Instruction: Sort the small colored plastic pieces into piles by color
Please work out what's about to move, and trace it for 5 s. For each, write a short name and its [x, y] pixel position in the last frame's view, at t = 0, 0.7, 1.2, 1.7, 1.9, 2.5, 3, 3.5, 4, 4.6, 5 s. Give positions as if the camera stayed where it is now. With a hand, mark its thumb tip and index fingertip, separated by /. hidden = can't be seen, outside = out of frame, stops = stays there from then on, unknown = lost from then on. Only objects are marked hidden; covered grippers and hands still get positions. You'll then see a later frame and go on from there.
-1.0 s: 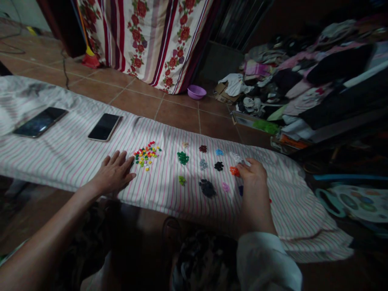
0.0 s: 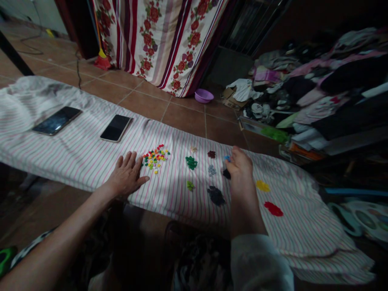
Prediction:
left hand: [147, 176]/[141, 158] [156, 173]/[149, 154] [156, 172]/[149, 154] [162, 172]/[154, 152] [167, 172]/[160, 153] [164, 166]/[166, 156] [159, 172]/[155, 154] [148, 180]/[149, 160] [143, 185]/[149, 169] [144, 180]/[148, 166] [145, 180]/[148, 166]
right hand: [230, 151]/[233, 148] [157, 147]/[155, 140] [154, 154]/[148, 150] [172, 147]/[165, 147] [175, 145]/[168, 147] [172, 158]/[168, 155] [167, 166]/[161, 161] [166, 161]/[162, 161] [163, 166]/[155, 165] [161, 163]/[158, 165] [165, 156]/[159, 155]

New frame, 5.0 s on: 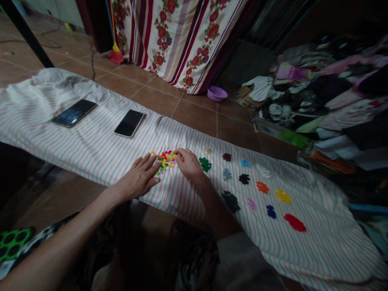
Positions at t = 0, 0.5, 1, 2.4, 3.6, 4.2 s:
small beige plastic piece: hidden hidden hidden [176, 152] [217, 151] [209, 152]
left hand: [157, 179]/[160, 164] [157, 180]/[161, 165] [156, 180]/[161, 165] [164, 191]/[166, 170] [177, 179]/[178, 165] [176, 178]/[178, 165]
right hand: [178, 156]/[172, 154] [177, 155]/[173, 154] [176, 155]/[173, 155] [177, 152]/[174, 151] [220, 154]/[216, 153] [212, 155]/[209, 153]

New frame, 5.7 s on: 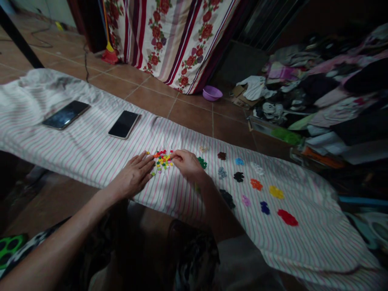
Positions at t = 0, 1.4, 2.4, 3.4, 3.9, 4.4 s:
left hand: [150, 174]/[156, 164] [149, 174]/[152, 162] [157, 169]/[158, 162] [163, 176]/[163, 165] [167, 175]/[167, 163] [164, 175]/[163, 163]
right hand: [175, 160]/[170, 159] [156, 172]/[156, 175] [211, 169]/[206, 172] [256, 201]/[249, 202] [250, 207]/[244, 199] [244, 200]/[238, 193]

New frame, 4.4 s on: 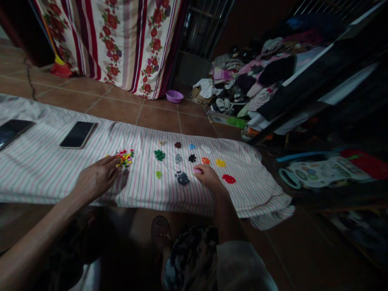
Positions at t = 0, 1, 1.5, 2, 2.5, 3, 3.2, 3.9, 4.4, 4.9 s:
small lime green plastic piece: hidden hidden hidden hidden [115, 175] [115, 175] [115, 175] [113, 174] [118, 170] [156, 167]
left hand: [120, 168]/[121, 160] [118, 170]/[119, 163] [116, 170]/[117, 163] [109, 172]/[112, 169] [109, 192]/[113, 174] [110, 191]/[111, 174] [109, 191]/[110, 174] [102, 184]/[110, 173] [102, 186]/[113, 176] [114, 190]/[113, 181]
right hand: [197, 174]/[194, 170] [202, 171]/[196, 168] [197, 172]/[195, 172] [187, 161]/[184, 159] [139, 162]/[135, 162] [128, 161]/[125, 161] [119, 166]/[118, 167] [109, 175]/[111, 175] [116, 172]/[117, 171] [158, 167]/[156, 168]

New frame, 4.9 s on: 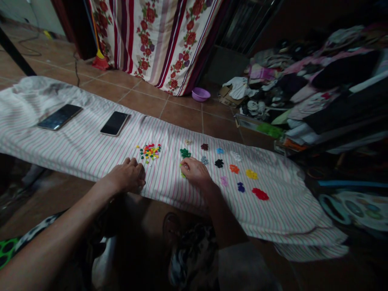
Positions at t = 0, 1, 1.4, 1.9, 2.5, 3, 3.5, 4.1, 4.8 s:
small lime green plastic piece: hidden hidden hidden hidden [147, 162] [146, 161] [147, 160] [170, 160] [181, 170]
left hand: [142, 181]/[141, 172] [146, 173]/[143, 174] [144, 173]/[141, 173] [144, 171]/[140, 171] [139, 178]/[140, 171] [129, 190]/[140, 167] [139, 188]/[140, 166] [144, 168]/[136, 150] [145, 166]/[138, 150]
right hand: [184, 167]/[181, 167] [185, 176]/[181, 175] [184, 173]/[180, 174] [184, 165]/[181, 169] [159, 162]/[157, 164] [147, 163]/[148, 163] [148, 161]/[147, 161] [172, 162]/[169, 161] [186, 170]/[180, 171]

